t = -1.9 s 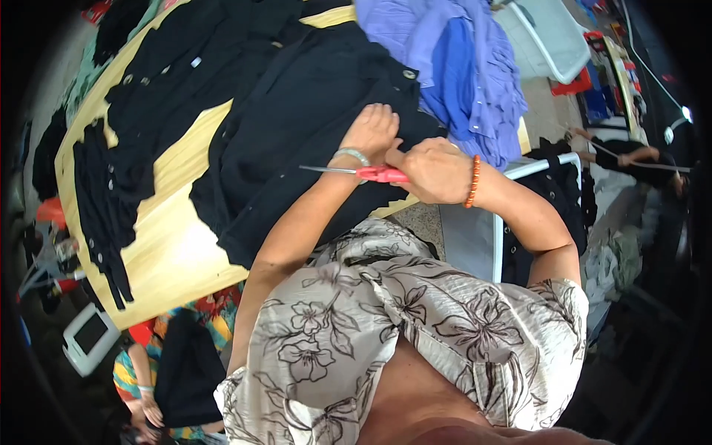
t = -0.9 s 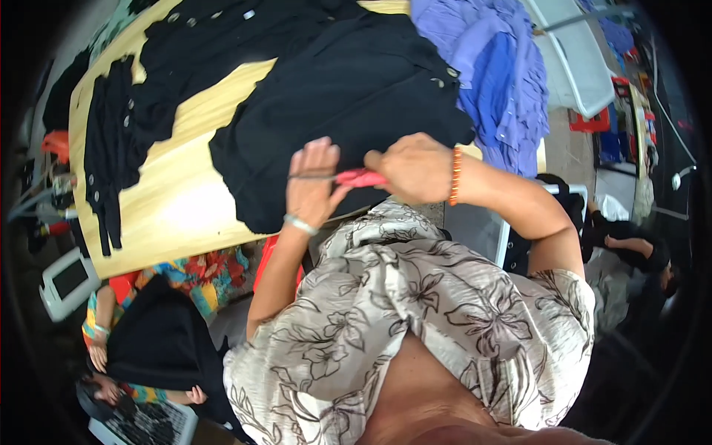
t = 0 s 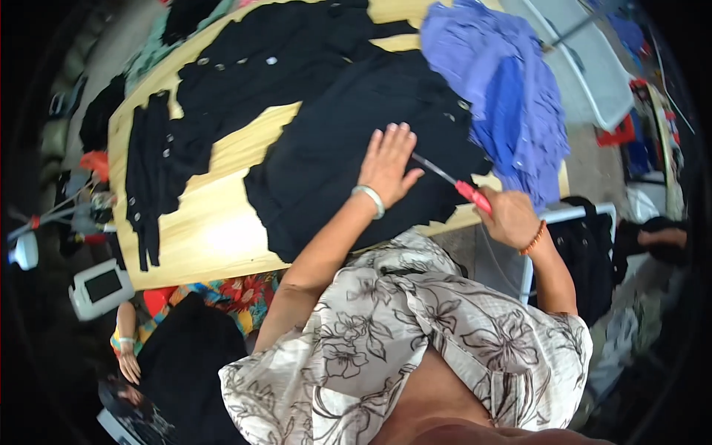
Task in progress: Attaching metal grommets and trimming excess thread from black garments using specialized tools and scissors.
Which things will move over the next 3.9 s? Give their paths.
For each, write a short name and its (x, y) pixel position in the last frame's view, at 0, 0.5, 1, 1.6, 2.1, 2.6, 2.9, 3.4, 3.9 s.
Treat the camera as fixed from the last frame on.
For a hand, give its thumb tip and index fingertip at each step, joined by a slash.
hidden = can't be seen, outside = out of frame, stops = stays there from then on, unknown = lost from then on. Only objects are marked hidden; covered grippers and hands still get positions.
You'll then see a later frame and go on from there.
red air blow gun with metal nozzle: (469, 195) (435, 140) (391, 95) (315, 45) (470, 16) (669, 110) hidden outside (487, 89)
black buttoned cardigan: (278, 65) (278, 65) (282, 67) (307, 112) (357, 82) (574, 21) outside (362, 145) (370, 168)
left hand: (418, 172)/(413, 135) (244, 134)/(232, 122) (203, 72)/(203, 63) (271, 165)/(261, 139) (256, 140)/(251, 124) unknown
right hand: (478, 210)/(484, 200) (434, 143)/(439, 134) (384, 104)/(398, 104) (338, 71)/(332, 57) (471, 62)/(469, 33) (635, 96)/(633, 88) unknown

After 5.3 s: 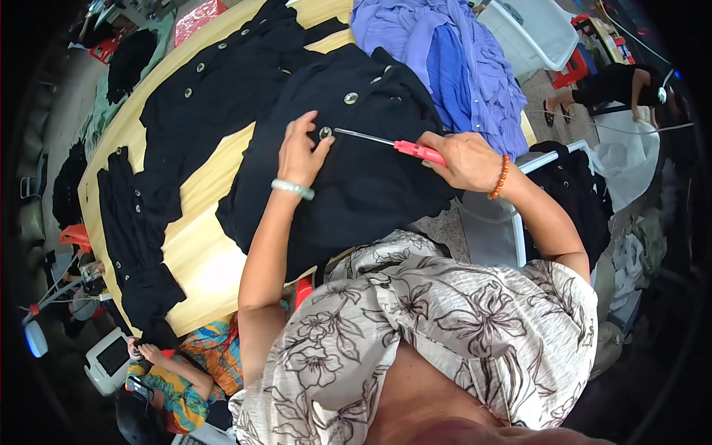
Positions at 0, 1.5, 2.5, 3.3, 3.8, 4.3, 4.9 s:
red air blow gun with metal nozzle: (414, 150) (457, 134) (457, 65) (413, 200) (400, 211) (508, 130) (451, 58)
black buttoned cardigan: (345, 161) (360, 167) (349, 170) (350, 185) (341, 159) (355, 193) (336, 157)
left hand: (329, 141)/(319, 129) (391, 87)/(387, 76) (295, 243)/(273, 215) (368, 278)/(379, 258) (383, 230)/(377, 224) (347, 342)/(334, 331) (238, 216)/(235, 217)
right hand: (427, 165)/(425, 149) (462, 149)/(472, 144) (441, 92)/(454, 96) (419, 211)/(415, 194) (390, 226)/(388, 199) (491, 143)/(487, 126) (460, 74)/(469, 76)

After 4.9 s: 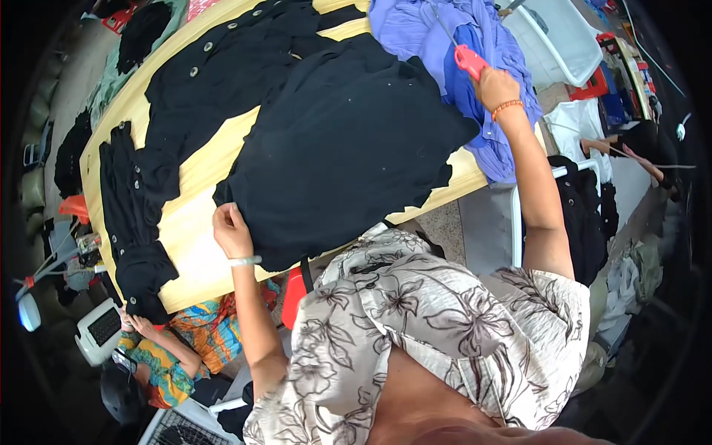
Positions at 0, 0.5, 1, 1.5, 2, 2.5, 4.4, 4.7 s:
red air blow gun with metal nozzle: (468, 60) (492, 112) (466, 136) (434, 133) (424, 160) (340, 189) (611, 60) (570, 82)
black buttoned cardigan: (228, 67) (228, 67) (228, 67) (228, 67) (228, 67) (228, 67) (386, 37) (540, 77)
left hand: (234, 203)/(231, 204) (432, 132)/(425, 107) (430, 142)/(423, 117) (432, 145)/(425, 122) (290, 183)/(280, 160) (247, 194)/(252, 180) (254, 3)/outside unknown
right hand: (476, 77)/(486, 81) (492, 119)/(497, 107) (476, 150)/(481, 139) (449, 150)/(453, 135) (435, 170)/(423, 149) (358, 191)/(342, 177) (580, 78)/(579, 65) (585, 44)/(592, 29)

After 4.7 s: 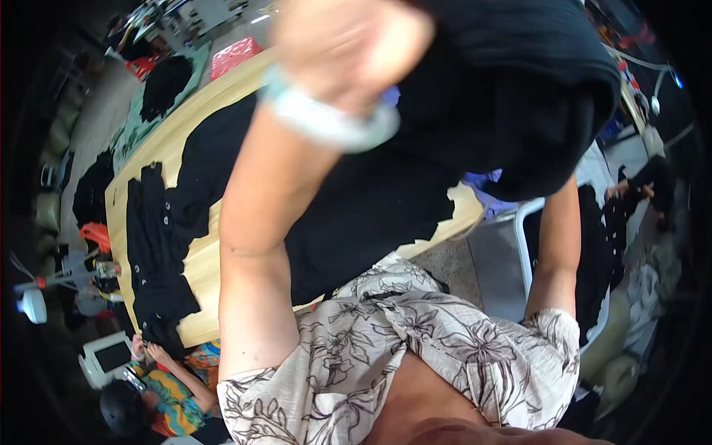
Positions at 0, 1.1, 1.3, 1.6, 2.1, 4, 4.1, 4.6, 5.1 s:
red air blow gun with metal nozzle: (525, 92) (369, 226) (408, 206) (516, 177) (480, 167) (435, 206) (418, 205) (335, 212) (405, 203)
black buttoned cardigan: (501, 95) (368, 175) (360, 182) (368, 205) (353, 189) stops
left hand: outside (332, 241)/(330, 230) (346, 264)/(333, 255) (278, 292)/(269, 280) (343, 206)/(344, 186) (407, 228)/(404, 193) (385, 234)/(370, 197) (303, 218)/(284, 203) (334, 210)/(327, 190)
right hand: (537, 58)/(541, 43) (358, 258)/(365, 232) (410, 219)/(403, 209) (508, 198)/(491, 180) (498, 169)/(501, 168) (445, 220)/(444, 202) (428, 217)/(428, 199) (352, 219)/(349, 201) (413, 217)/(415, 200)

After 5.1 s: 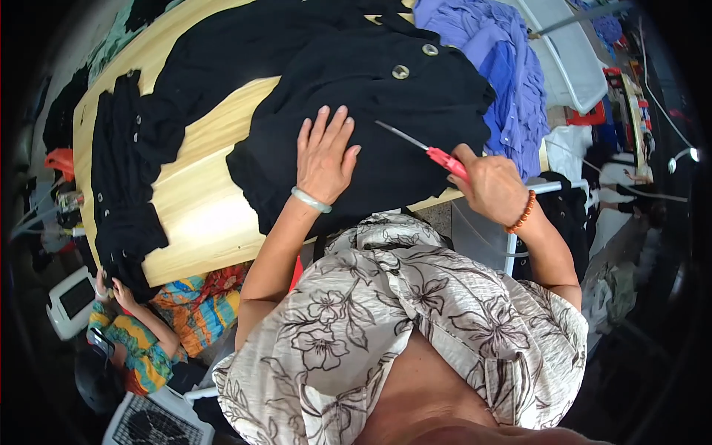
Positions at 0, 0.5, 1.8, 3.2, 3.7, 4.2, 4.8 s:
red air blow gun with metal nozzle: (445, 161) (488, 134) (514, 103) (457, 196) (473, 201) (480, 202) (483, 214)
black buttoned cardigan: (362, 122) (362, 122) (372, 116) (362, 121) (370, 117) (365, 105) (370, 105)
left hand: (354, 147)/(351, 122) (374, 90)/(377, 67) (267, 154)/(283, 150) (367, 155)/(366, 144) (404, 154)/(408, 143) (430, 150)/(438, 139) (456, 153)/(460, 143)
right hand: (451, 178)/(457, 162) (475, 141)/(486, 148) (511, 130)/(524, 112) (465, 210)/(462, 194) (477, 214)/(480, 202) (482, 215)/(485, 205) (486, 226)/(490, 220)

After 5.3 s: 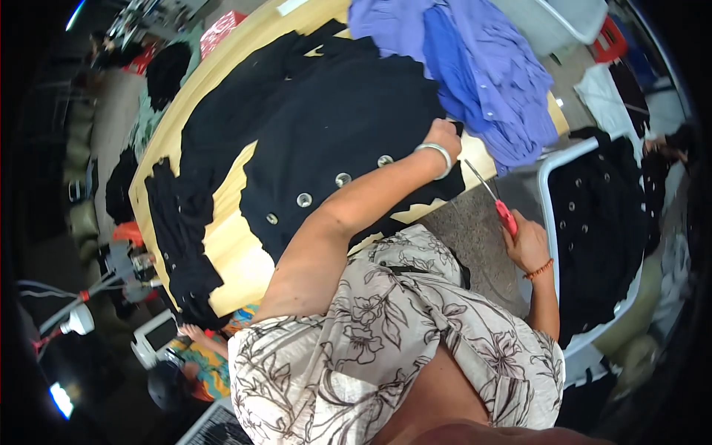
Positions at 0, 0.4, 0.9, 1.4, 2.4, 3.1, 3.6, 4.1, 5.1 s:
red air blow gun with metal nozzle: (505, 216) (531, 185) (442, 88) (300, 79) (280, 46) hidden hidden hidden (410, 133)
black buttoned cardigan: (339, 139) (346, 143) (333, 168) (333, 168) (333, 168) (333, 168) (333, 168) (333, 168) hidden
black buttoned cardigan: (239, 100) (239, 100) (257, 111) (249, 125) (288, 131) outside (482, 9) (490, 84) (347, 150)
left hand: (448, 149)/(445, 147) (462, 146)/(464, 129) (206, 163)/(193, 173) (240, 145)/(236, 127) (220, 208)/(217, 200) unknown
right hand: (505, 229)/(510, 222) (525, 193)/(523, 177) (425, 95)/(439, 92) (295, 105)/(307, 97) (290, 69)/(300, 67) unknown

